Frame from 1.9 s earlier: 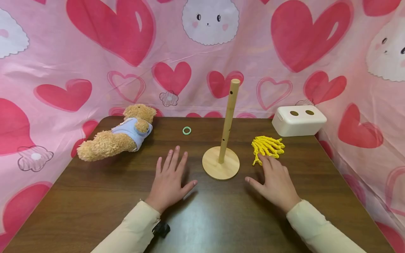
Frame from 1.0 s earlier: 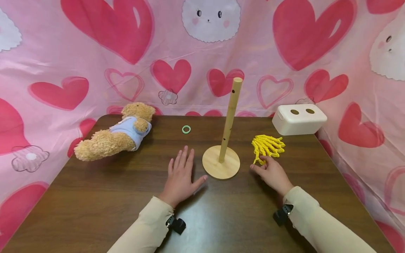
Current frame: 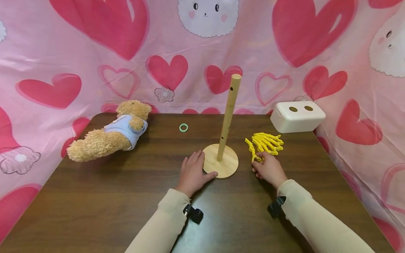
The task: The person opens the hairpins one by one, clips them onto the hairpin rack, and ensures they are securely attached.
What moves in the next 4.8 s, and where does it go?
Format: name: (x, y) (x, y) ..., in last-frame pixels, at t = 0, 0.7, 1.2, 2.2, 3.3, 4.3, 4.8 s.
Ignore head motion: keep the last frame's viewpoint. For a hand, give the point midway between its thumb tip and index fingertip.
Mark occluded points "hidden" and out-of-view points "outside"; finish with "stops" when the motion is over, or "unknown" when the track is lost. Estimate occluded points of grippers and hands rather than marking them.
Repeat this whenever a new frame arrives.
yellow hair clip: (252, 150) (242, 156) (242, 156) (238, 154) (231, 153) (222, 151) (220, 151)
right hand: (255, 161) (254, 161) (252, 166) (251, 162) (241, 161) (233, 157) (231, 157)

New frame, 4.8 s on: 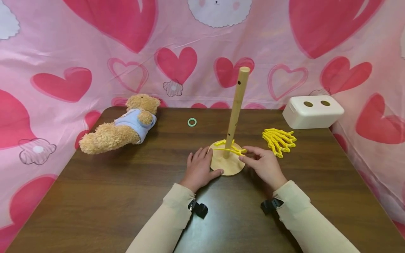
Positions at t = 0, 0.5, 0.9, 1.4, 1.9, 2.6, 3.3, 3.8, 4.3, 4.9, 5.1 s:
yellow hair clip: (272, 143) (272, 143) (272, 143) (272, 143) (265, 148) (263, 150) (253, 144) (248, 144) stops
right hand: (241, 154) (245, 151) (257, 151) (275, 153) (272, 155) (270, 161) (264, 154) (260, 152) stops

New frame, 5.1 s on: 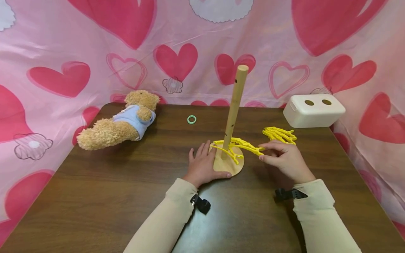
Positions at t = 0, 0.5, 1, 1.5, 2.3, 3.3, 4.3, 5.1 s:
yellow hair clip: (246, 144) (239, 145) (237, 143) (232, 144) stops
yellow hair clip: hidden hidden hidden hidden (273, 134) (274, 141) (262, 143) (258, 134)
right hand: (260, 152) (250, 157) (249, 151) (242, 153) (259, 146) (277, 150) (274, 153) (274, 142)

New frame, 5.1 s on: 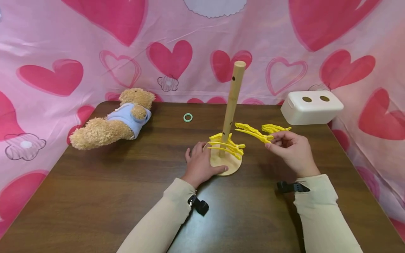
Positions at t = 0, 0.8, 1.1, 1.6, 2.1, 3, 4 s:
yellow hair clip: (253, 132) (247, 137) (244, 139) (238, 138) (236, 139) (228, 139) (228, 140)
right hand: (270, 140) (263, 146) (257, 148) (253, 149) (250, 149) (242, 146) (249, 143)

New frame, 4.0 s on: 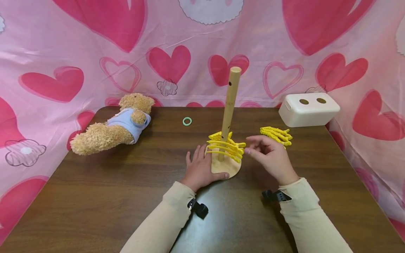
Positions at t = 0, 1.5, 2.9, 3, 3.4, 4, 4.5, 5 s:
yellow hair clip: (273, 136) (274, 138) (271, 139) (273, 137) (271, 135) (267, 130) (262, 130) (255, 132)
right hand: (247, 145) (288, 138) (285, 145) (285, 143) (283, 140) (281, 136) (280, 135) (272, 139)

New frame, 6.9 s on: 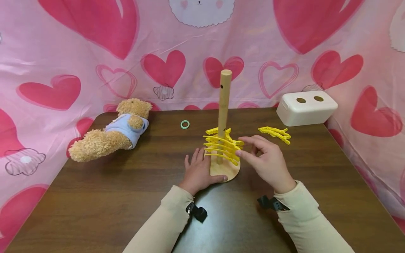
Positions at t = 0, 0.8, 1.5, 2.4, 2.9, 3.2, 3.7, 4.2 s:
right hand: (238, 148) (240, 145) (252, 140) (277, 131) (288, 132) (286, 137) (289, 140) (291, 140)

